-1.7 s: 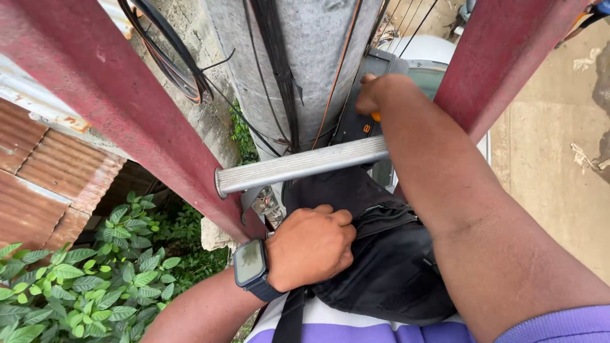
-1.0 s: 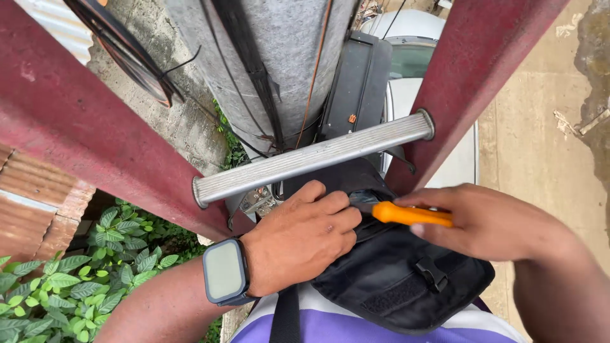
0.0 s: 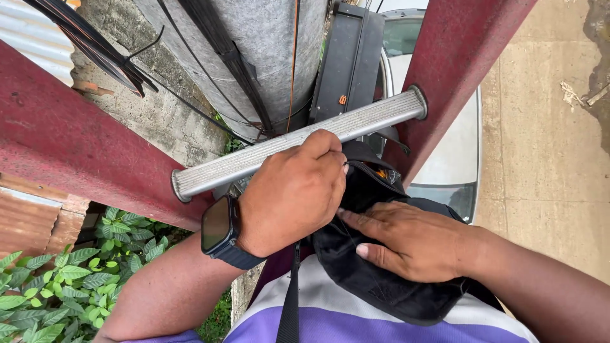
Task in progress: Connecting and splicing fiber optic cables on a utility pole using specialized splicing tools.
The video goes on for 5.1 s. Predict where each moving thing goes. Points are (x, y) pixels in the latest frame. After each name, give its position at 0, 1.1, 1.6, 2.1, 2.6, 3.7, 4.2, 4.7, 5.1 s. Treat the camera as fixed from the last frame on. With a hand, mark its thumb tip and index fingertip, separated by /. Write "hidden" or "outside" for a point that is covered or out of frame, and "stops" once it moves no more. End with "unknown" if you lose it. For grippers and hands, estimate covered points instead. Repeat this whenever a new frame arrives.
black fiber cleaver: hidden hidden (366, 212) (407, 184) (401, 181) (399, 174) (313, 153) (292, 152) (276, 139)
left hand: (344, 174)/(338, 169) (373, 156)/(363, 152) (353, 168)/(349, 162) (406, 243)/(407, 126) (401, 235)/(400, 128) (387, 223)/(369, 126) (306, 174)/(311, 149) (285, 168)/(286, 143) (268, 162)/(269, 136)
right hand: (362, 252)/(345, 216) (329, 212)/(321, 191) (367, 240)/(372, 183) (455, 174)/(414, 140) (428, 229)/(427, 142) (397, 193)/(393, 139) outside outside unknown

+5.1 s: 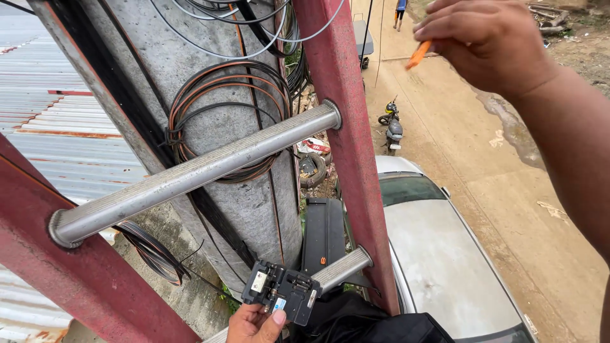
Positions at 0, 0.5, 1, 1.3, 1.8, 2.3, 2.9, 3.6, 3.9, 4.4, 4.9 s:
black fiber cleaver: (281, 292) (109, 126) (57, 136) (37, 120) (26, 108) (33, 115) (97, 64) (122, 83) (136, 91) (145, 96) (150, 105)
orange fiber holder with thin black cable: (420, 52) (283, 48) (127, 83) (41, 75) (75, 84) (91, 141) (135, 98) (139, 129) (144, 138) (150, 144) (154, 168)
left hand: (278, 313)/(275, 291) (153, 170)/(165, 139) (117, 141)/(111, 109) (75, 104)/(139, 100) (73, 105)/(41, 61) (77, 116)/(111, 83) (151, 66)/(183, 66) (171, 103)/(142, 60) (193, 104)/(150, 54) (160, 133)/(163, 61) (180, 125)/(179, 73)
right hand: (430, 46)/(427, 40) (296, 69)/(277, 37) (150, 108)/(128, 60) (82, 100)/(64, 47) (130, 96)/(148, 74) (133, 122)/outside (200, 81)/outside (156, 61)/outside (175, 88)/outside (187, 85)/outside (255, 92)/outside

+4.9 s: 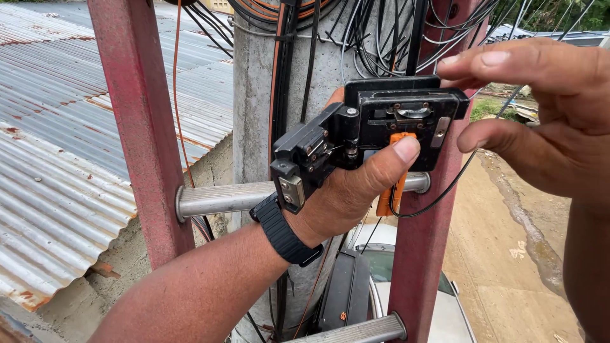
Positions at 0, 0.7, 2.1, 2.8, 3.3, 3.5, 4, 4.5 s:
black fiber cleaver: (372, 129) (382, 146) (384, 152) (383, 152) (383, 155) (381, 156) (381, 158) (381, 161)
orange fiber holder with thin black cable: (394, 176) (415, 169) (412, 171) (412, 169) (413, 170) (412, 169) (415, 172) (413, 175)
left hand: (410, 152)/(394, 113) (429, 171)/(421, 122) (426, 177)/(415, 134) (426, 176)/(416, 139) (426, 179)/(412, 141) (420, 179)/(408, 137) (425, 182)/(408, 139) (426, 186)/(407, 144)
right hand: (466, 146)/(488, 67) (501, 166)/(468, 152) (488, 167)/(468, 150) (479, 175)/(459, 142) (489, 173)/(470, 160) (486, 176)/(465, 152) (492, 172)/(477, 168) (479, 183)/(444, 178)

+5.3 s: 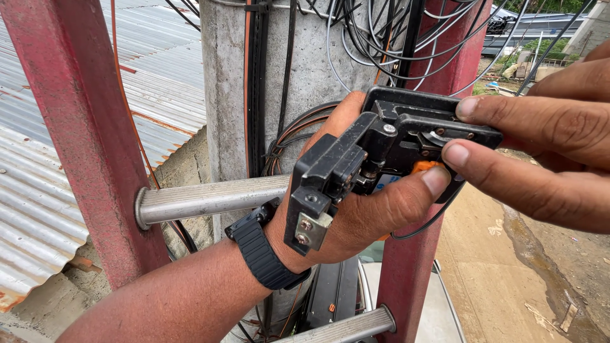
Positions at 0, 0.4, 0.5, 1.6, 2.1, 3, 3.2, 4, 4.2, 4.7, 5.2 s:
black fiber cleaver: (384, 154) (389, 158) (389, 162) (388, 169) (390, 166) (393, 165) (395, 161) (394, 164) (396, 165) (396, 164) (401, 152)
left hand: (437, 186)/(417, 123) (439, 188)/(414, 129) (451, 188)/(415, 126) (458, 180)/(415, 132) (461, 177)/(412, 135) (458, 182)/(413, 129) (460, 172)/(416, 134) (466, 180)/(416, 128) (465, 180)/(417, 129) (466, 180)/(415, 128) (469, 172)/(422, 121)
right hand: (488, 164)/(454, 170) (492, 167)/(472, 158) (493, 166)/(479, 136) (507, 186)/(502, 127) (489, 191)/(472, 163) (480, 186)/(482, 131) (499, 164)/(492, 108) (509, 166)/(495, 112) (509, 166)/(496, 110) (508, 172)/(497, 116) (511, 184)/(572, 86)

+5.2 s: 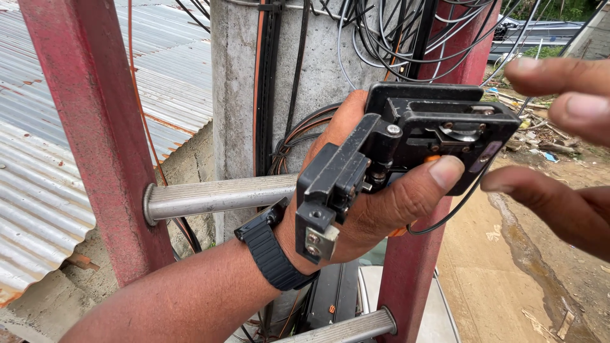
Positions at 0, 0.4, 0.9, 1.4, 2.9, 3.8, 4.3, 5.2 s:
black fiber cleaver: (400, 151) (422, 152) (464, 222) (430, 270) outside outside outside outside
orange fiber holder with thin black cable: (431, 160) (442, 161) (562, 245) (546, 255) (470, 276) hidden hidden hidden
left hand: (465, 169)/(420, 122) (470, 183)/(416, 129) (507, 239)/(466, 142) (446, 269)/(419, 191) outside/(339, 317) outside outside outside
right hand: (506, 183)/(563, 89) (432, 203)/(461, 134) (520, 238)/(506, 191) (496, 243)/(469, 215) (478, 243)/(453, 237) outside outside outside

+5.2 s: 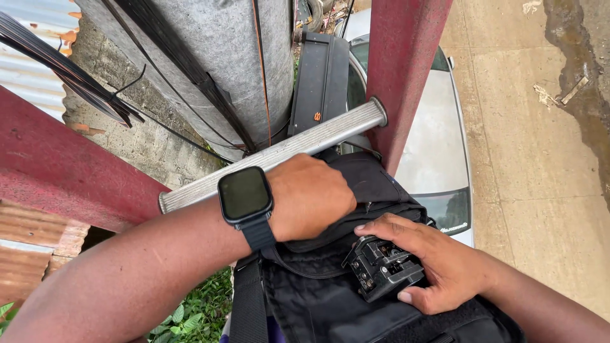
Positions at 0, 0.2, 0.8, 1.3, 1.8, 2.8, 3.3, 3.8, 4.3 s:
black fiber cleaver: (383, 268) (382, 267) (370, 253) hidden hidden hidden hidden hidden hidden
left hand: (328, 216)/(329, 209) (324, 252)/(312, 208) (325, 169)/(321, 160) (322, 216)/(316, 205) (355, 183)/(336, 170) (368, 163)/(343, 162) (370, 169)/(346, 167) (354, 183)/(331, 174) (292, 181)/(308, 137)
right hand: (406, 300)/(361, 228) (405, 298)/(361, 228) (387, 278)/(346, 216) (368, 261)/(359, 230) (371, 258)/(354, 252) (362, 218)/(356, 195) (374, 205)/(359, 194) (370, 210)/(345, 191) (319, 197)/(309, 185)

